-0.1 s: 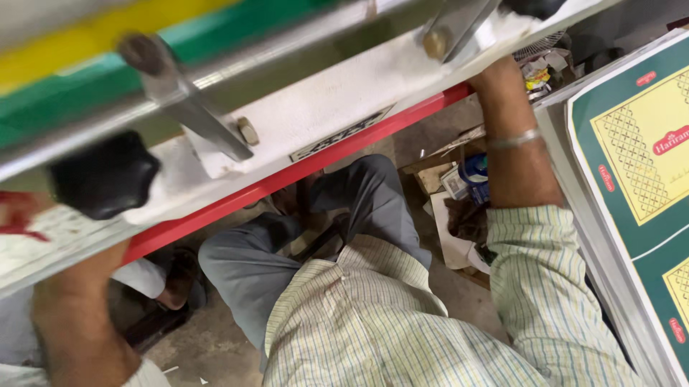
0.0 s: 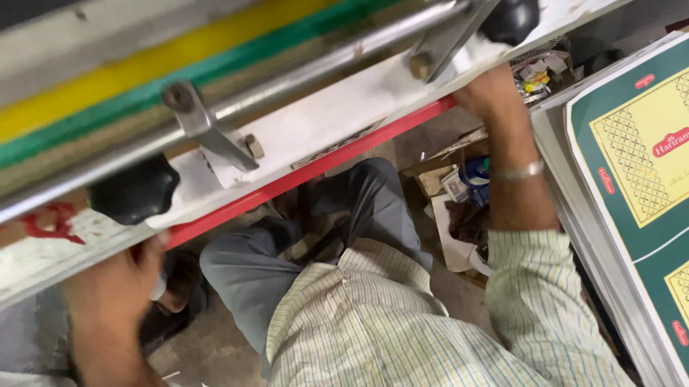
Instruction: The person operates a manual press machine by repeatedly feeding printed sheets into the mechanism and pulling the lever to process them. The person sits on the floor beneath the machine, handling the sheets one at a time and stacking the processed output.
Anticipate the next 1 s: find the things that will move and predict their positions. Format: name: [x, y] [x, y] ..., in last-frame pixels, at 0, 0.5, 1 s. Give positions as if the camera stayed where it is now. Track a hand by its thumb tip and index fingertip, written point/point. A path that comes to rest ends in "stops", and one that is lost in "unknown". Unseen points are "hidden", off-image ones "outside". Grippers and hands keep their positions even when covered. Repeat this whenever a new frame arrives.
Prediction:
green and yellow printed sheet: [650, 197] [650, 197] outside
left hand: [162, 232]/[123, 217] [295, 252]/[291, 246] [299, 254]/[293, 248]
right hand: [446, 59]/[452, 25] [568, 166]/[619, 149] [597, 187]/[599, 177]

